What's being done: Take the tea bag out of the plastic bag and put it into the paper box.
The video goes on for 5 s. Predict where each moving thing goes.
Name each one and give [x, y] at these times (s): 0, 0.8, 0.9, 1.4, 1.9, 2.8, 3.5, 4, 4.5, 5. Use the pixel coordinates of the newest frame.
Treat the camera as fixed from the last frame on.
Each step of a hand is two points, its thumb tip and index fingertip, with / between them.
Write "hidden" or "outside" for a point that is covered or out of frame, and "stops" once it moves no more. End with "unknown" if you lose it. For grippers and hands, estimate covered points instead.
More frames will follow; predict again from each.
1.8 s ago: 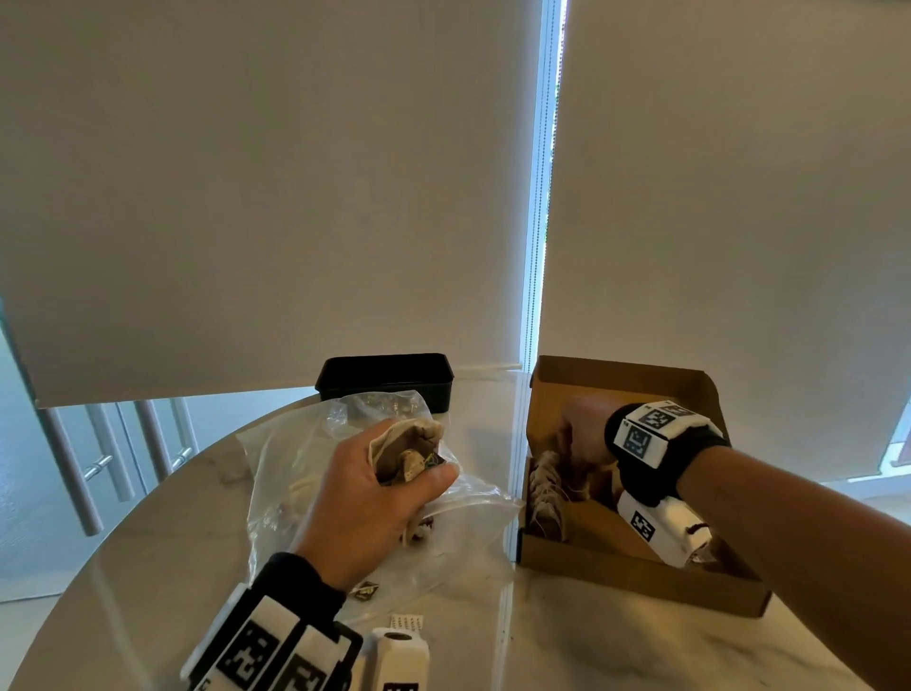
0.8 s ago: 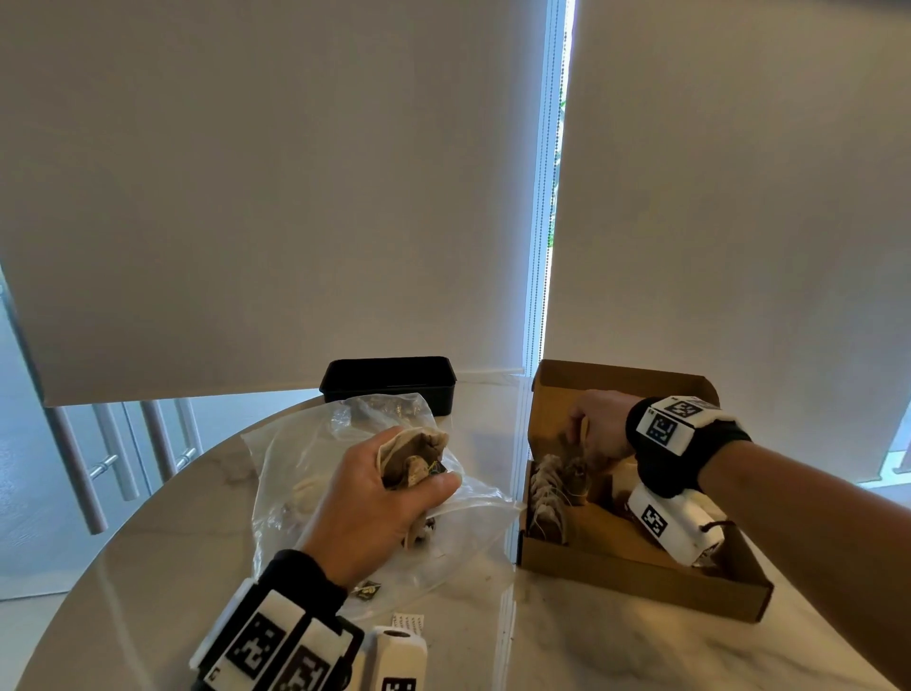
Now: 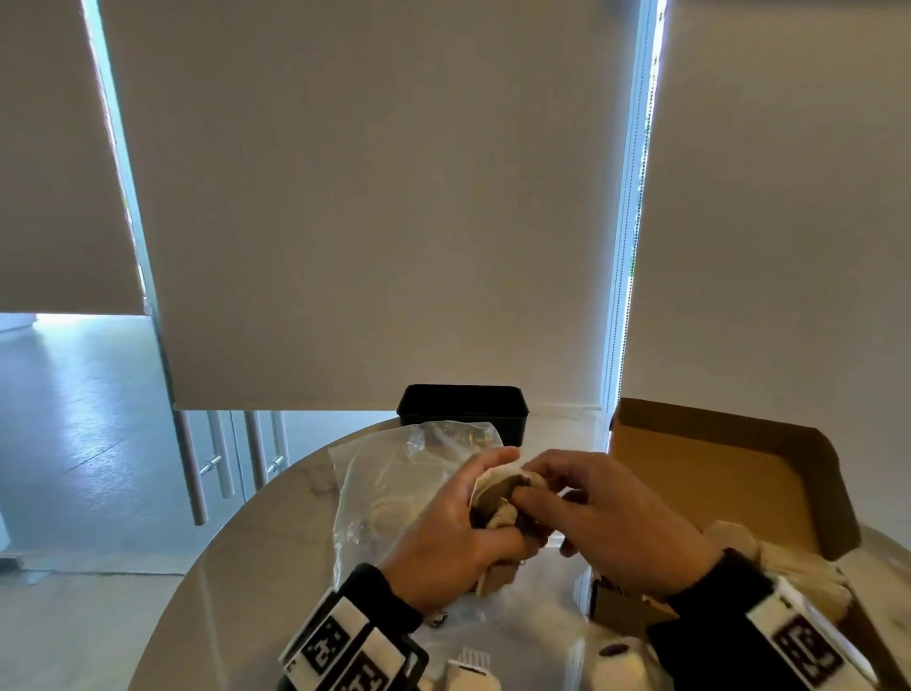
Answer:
bunch of tea bags: [498, 513] [496, 516] [492, 512] [468, 495] [476, 504] [412, 470] [480, 505] [478, 497] [455, 484] [457, 487]
brown tea bag: [501, 492] [571, 392] [576, 391] [593, 386] [532, 488] [448, 419] [536, 480] [594, 467] [661, 525] [658, 525]
left hand: [535, 542]/[523, 447] [525, 521]/[545, 480] [520, 492]/[544, 464] [480, 458]/[506, 461] [531, 489]/[523, 498] [444, 435]/[442, 446] [526, 483]/[529, 482] [528, 486]/[531, 477] [503, 483]/[501, 485] [505, 482]/[508, 481]
right hand: [512, 485]/[499, 485] [601, 397]/[576, 397] [604, 393]/[581, 394] [616, 386]/[594, 393] [537, 466]/[534, 488] [536, 522]/[544, 533] [556, 466]/[548, 441] [601, 459]/[612, 464] [667, 535]/[671, 532] [660, 534]/[661, 513]

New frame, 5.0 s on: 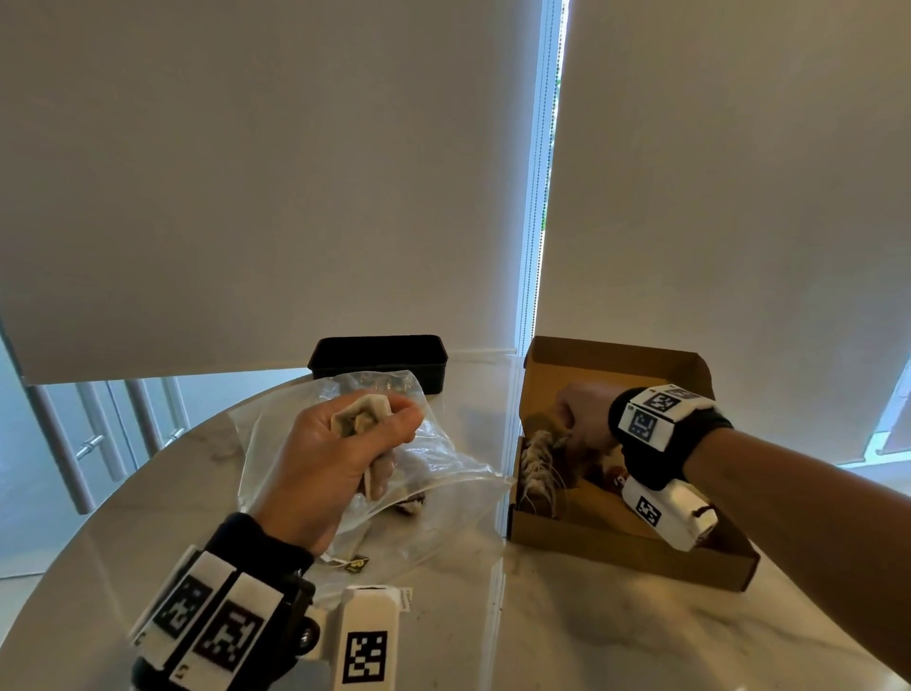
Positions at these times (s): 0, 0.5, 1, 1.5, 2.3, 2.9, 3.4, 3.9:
bunch of tea bags: [364, 427] [368, 427] [397, 445] [395, 465] [363, 451] [394, 438] [363, 408] [355, 404]
pale tea bag: hidden hidden [402, 419] [444, 415] [494, 334] [547, 303] [436, 389] [421, 417]
left hand: [415, 417]/[420, 416] [420, 419]/[424, 413] [439, 448]/[427, 390] [444, 470]/[432, 392] [411, 435]/[405, 413] [429, 475]/[419, 413] [409, 405]/[408, 368] [410, 388]/[414, 394]
right hand: [567, 456]/[568, 437] [558, 445]/[569, 428] [462, 405]/[470, 402] [451, 391]/[446, 406] [519, 326]/[504, 326] [568, 298]/[561, 293] [455, 387]/[447, 393] [369, 514]/[367, 477]

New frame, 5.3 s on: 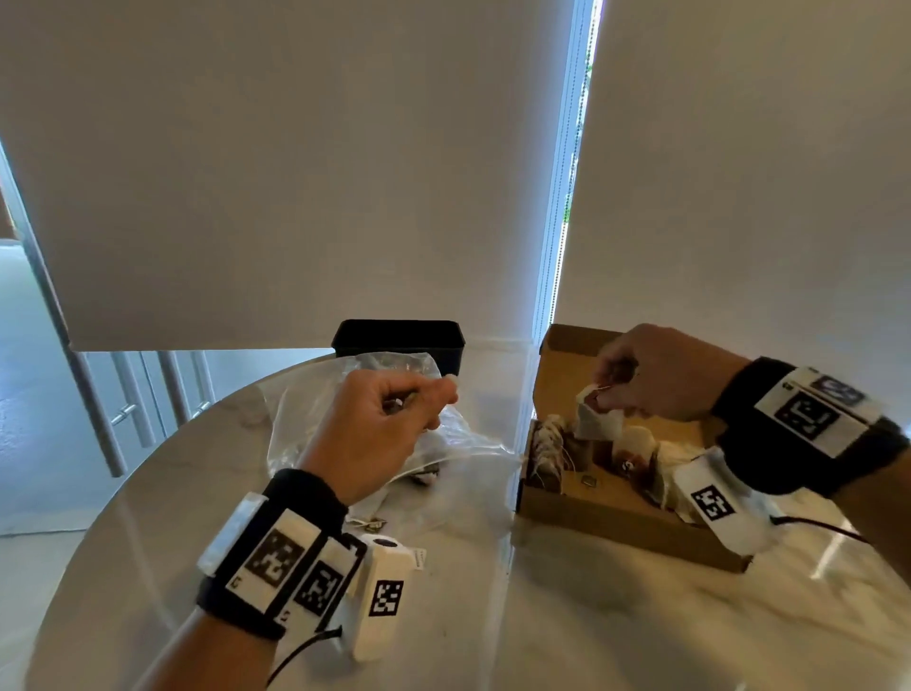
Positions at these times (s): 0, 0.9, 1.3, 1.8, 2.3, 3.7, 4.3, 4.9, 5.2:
bunch of tea bags: [397, 403] [402, 406] [403, 408] [397, 406] [403, 409] [423, 421] hidden hidden hidden
pale tea bag: [598, 415] [624, 449] [617, 454] hidden hidden hidden hidden hidden hidden
brown tea bag: hidden hidden hidden hidden hidden [431, 409] [473, 379] [515, 331] [466, 366]
left hand: [448, 380]/[459, 396] [452, 386]/[459, 401] [456, 394]/[464, 408] [451, 391]/[458, 405] [456, 393]/[461, 412] [417, 353]/[451, 347] [395, 382]/[428, 364] [404, 368]/[405, 373] [442, 363]/[452, 387]
right hand: [585, 402]/[591, 399] [632, 452]/[623, 435] [621, 472]/[604, 452] [607, 474]/[619, 455] [621, 467]/[617, 453] [409, 431]/[416, 388] [472, 389]/[464, 316] [520, 345]/[514, 291] [469, 378]/[467, 322]

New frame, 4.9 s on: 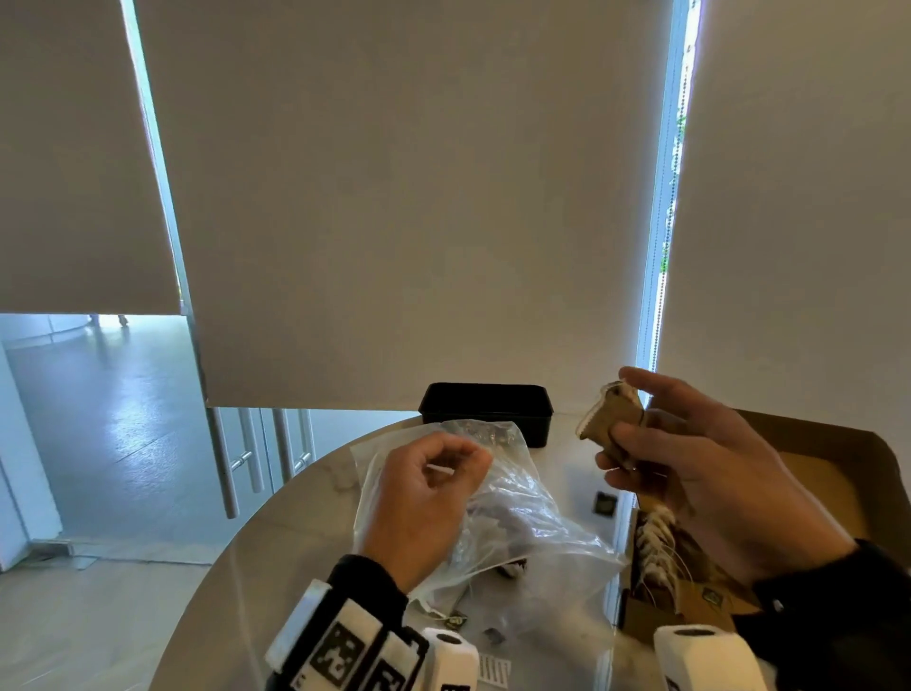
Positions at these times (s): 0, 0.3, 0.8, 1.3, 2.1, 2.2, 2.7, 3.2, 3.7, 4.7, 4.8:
brown tea bag: [611, 416] [555, 455] [536, 490] [520, 470] [569, 502] [608, 491] [712, 561] [704, 559] [709, 553] hidden hidden
brown tea bag: hidden hidden hidden hidden [489, 500] [491, 501] [474, 493] [478, 496] [482, 499] [501, 515] [504, 517]
left hand: [489, 452]/[490, 457] [529, 455]/[540, 480] [522, 465]/[540, 472] [507, 449]/[518, 450] [550, 488]/[560, 489] [554, 496]/[560, 496] [536, 487]/[540, 486] [537, 493]/[541, 494] [554, 503]/[547, 485] [490, 425]/[521, 408] [492, 431]/[524, 408]
right hand: [617, 432]/[608, 372] [559, 471]/[556, 404] [494, 561]/[494, 512] [590, 448]/[571, 436] [567, 477]/[568, 442] [608, 470]/[603, 439] [709, 546]/[703, 534] [696, 549]/[688, 535] [709, 559]/[704, 521] [503, 529]/[505, 482] [480, 533]/[476, 487]

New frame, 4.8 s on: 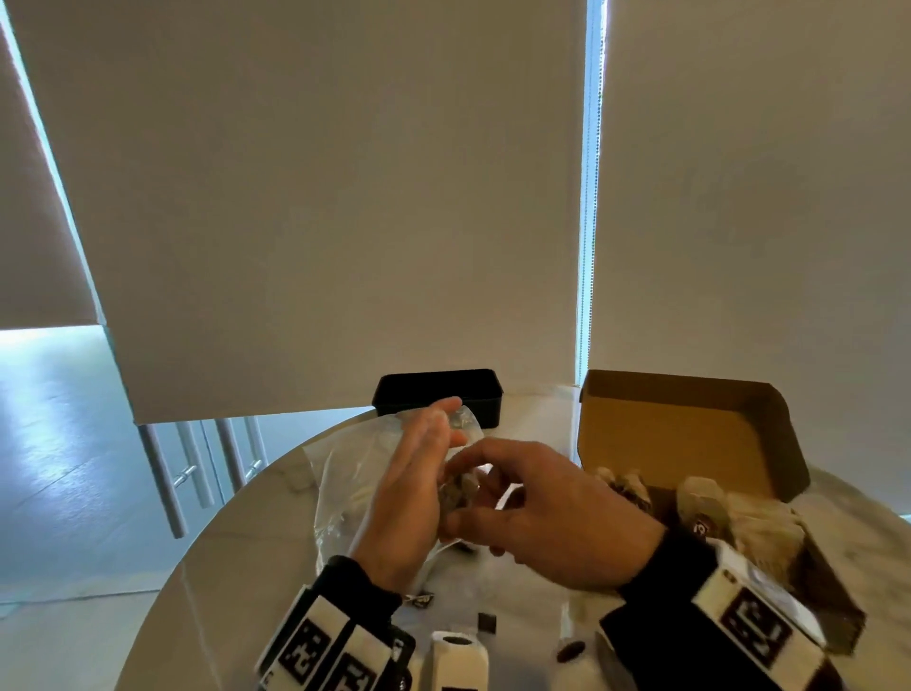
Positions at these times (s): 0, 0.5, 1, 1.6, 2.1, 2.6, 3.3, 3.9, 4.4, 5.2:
clear plastic bag: [373, 484] [373, 484] [373, 484] [373, 484] [404, 474] [418, 478] [410, 483] [425, 492] [439, 513] [404, 518]
brown tea bag: [457, 496] [496, 467] [459, 413] [477, 451] [648, 491] [638, 520] [636, 514] [646, 534] hidden hidden
left hand: [440, 417]/[470, 392] [497, 480]/[491, 461] [451, 444]/[454, 413] [487, 473]/[457, 428] [490, 523]/[475, 508] [459, 537]/[472, 517] [457, 526]/[470, 520] [441, 502]/[476, 500] [411, 485]/[446, 443] [351, 510]/[369, 429]
right hand: [435, 513]/[428, 471] [508, 449]/[504, 460] [502, 514]/[507, 530] [498, 436]/[500, 435] [637, 467]/[634, 463] [618, 500]/[613, 505] [630, 497]/[631, 484] [652, 516]/[633, 527] [659, 528]/[631, 538] [478, 456]/[462, 462]

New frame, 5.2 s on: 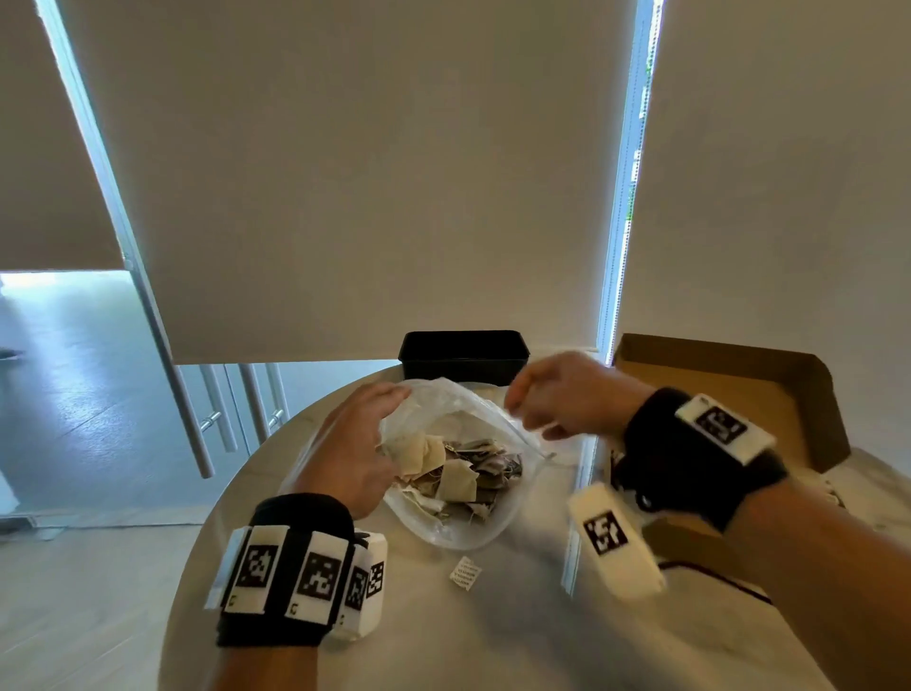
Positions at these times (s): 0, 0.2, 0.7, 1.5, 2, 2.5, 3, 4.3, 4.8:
clear plastic bag: [444, 464] [430, 457] [415, 458] [461, 378] [456, 439] [474, 463] [491, 441] [518, 459] [518, 459]
brown tea bag: hidden hidden hidden hidden hidden hidden hidden [624, 394] [646, 402]
brown tea bag: hidden hidden hidden hidden hidden hidden [503, 497] [583, 390] [548, 424]
left hand: [391, 455]/[408, 379] [354, 461]/[393, 400] [341, 452]/[374, 387] [372, 448]/[387, 355] [387, 453]/[398, 370] [457, 451]/[470, 439] [498, 538]/[508, 505] [606, 413]/[614, 399] [569, 383]/[593, 385]
right hand: [518, 410]/[502, 414] [500, 394]/[498, 389] [487, 425]/[489, 423] [528, 349]/[501, 319] [522, 395]/[505, 396] [528, 471]/[507, 438] [544, 490]/[519, 443] [631, 404]/[597, 402] [666, 414]/[625, 404]

